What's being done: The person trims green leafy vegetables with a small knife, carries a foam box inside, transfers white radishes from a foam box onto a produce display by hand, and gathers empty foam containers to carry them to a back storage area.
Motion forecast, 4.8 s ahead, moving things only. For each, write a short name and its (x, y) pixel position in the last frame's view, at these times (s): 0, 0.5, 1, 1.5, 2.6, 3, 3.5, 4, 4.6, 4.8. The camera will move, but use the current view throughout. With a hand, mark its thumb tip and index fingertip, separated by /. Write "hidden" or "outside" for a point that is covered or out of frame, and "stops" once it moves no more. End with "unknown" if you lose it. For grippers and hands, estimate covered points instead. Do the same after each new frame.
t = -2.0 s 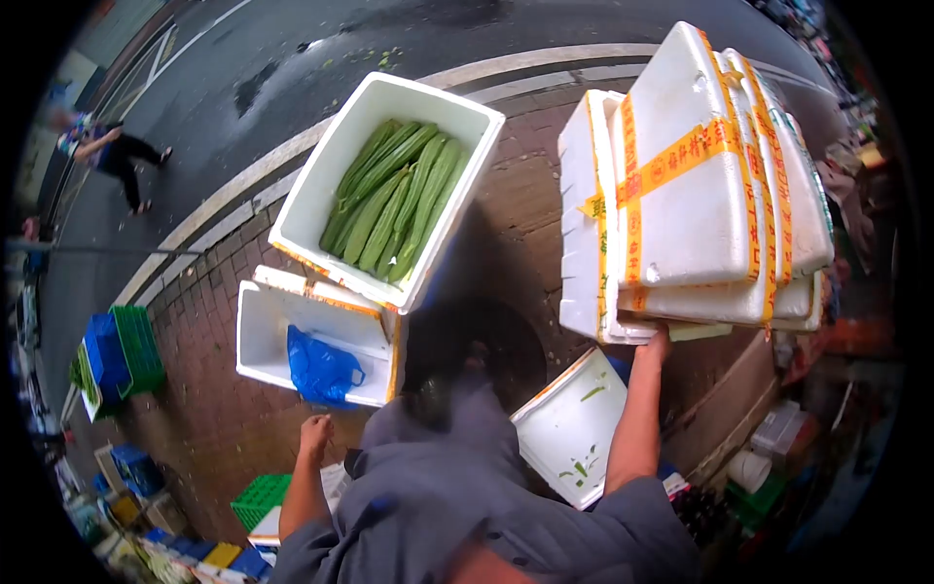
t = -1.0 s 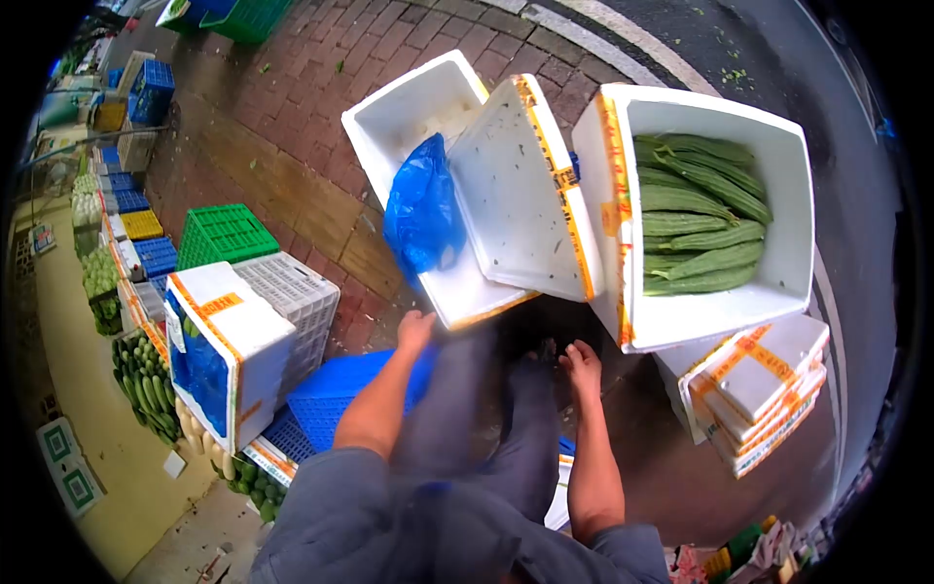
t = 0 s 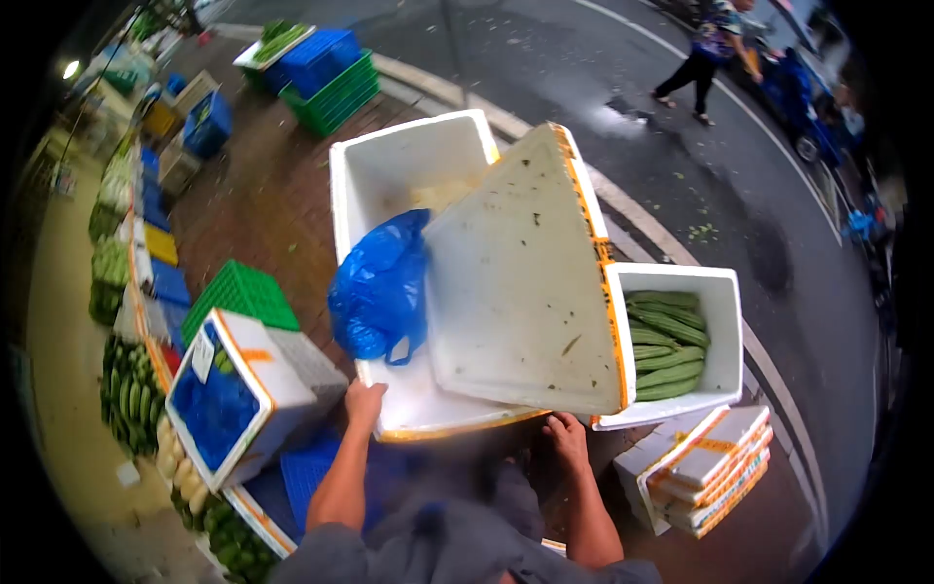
open white foam box with yellow tape: (430, 277) (613, 175) (803, 356) (805, 510) outside hidden outside outside hidden outside
white foam lid with crossed orange tape: (533, 285) (739, 229) (882, 332) hidden outside hidden hidden hidden hidden hidden
blue plastic bag: (381, 289) (548, 117) (833, 332) hidden hidden hidden hidden outside hidden hidden
left hand: (381, 384)/(377, 380) (515, 281)/(506, 269) (814, 446)/(804, 429) (790, 552)/(789, 542) outside unknown
right hand: (548, 422)/(549, 415) (603, 478)/(610, 468) (624, 566)/(621, 564) (593, 574)/(590, 574) outside unknown

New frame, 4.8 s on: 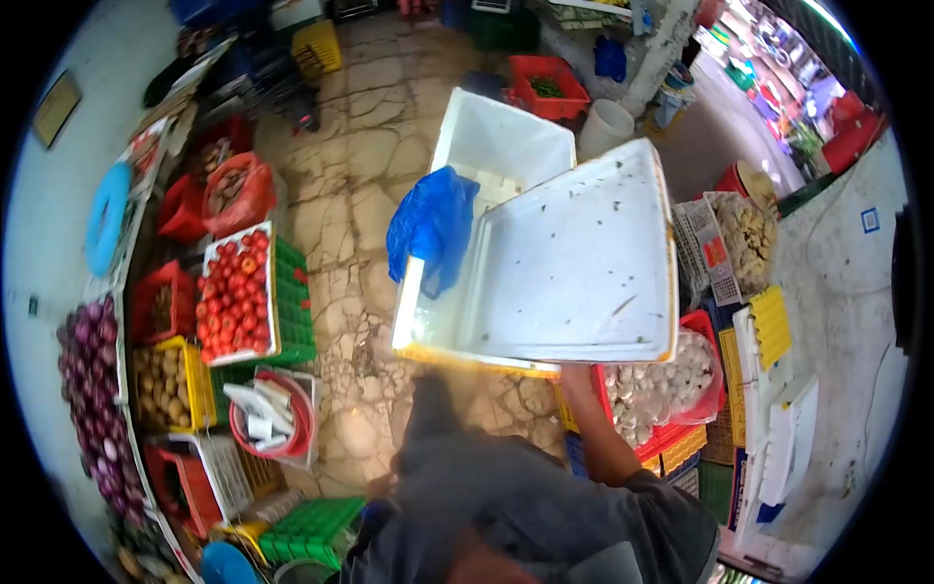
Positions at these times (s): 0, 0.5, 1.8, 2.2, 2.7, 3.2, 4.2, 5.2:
open white foam box with yellow tape: (493, 241) (560, 125) (689, 91) (718, 98) (727, 105) (744, 99) (760, 115) (828, 176)
white foam lid with crossed orange tape: (576, 266) (623, 165) (716, 120) (738, 122) (746, 128) (757, 119) (772, 139) (840, 180)
blue plastic bag: (432, 226) (515, 107) (675, 74) (706, 81) (715, 88) (734, 82) (756, 100) (836, 172)
left hand: (386, 470)/(389, 473) (361, 176)/(362, 177) (584, 63)/(585, 64) (609, 78)/(609, 80) (663, 75)/(663, 77) (673, 82)/(671, 82) (728, 81)/(726, 81) (770, 123)/(768, 125)
right hand: (556, 360)/(563, 346) (581, 240)/(586, 233) (689, 128)/(690, 128) (714, 123)/(717, 122) (726, 120)/(728, 125) (744, 116)/(747, 118) (756, 127)/(758, 130) (827, 174)/(827, 180)

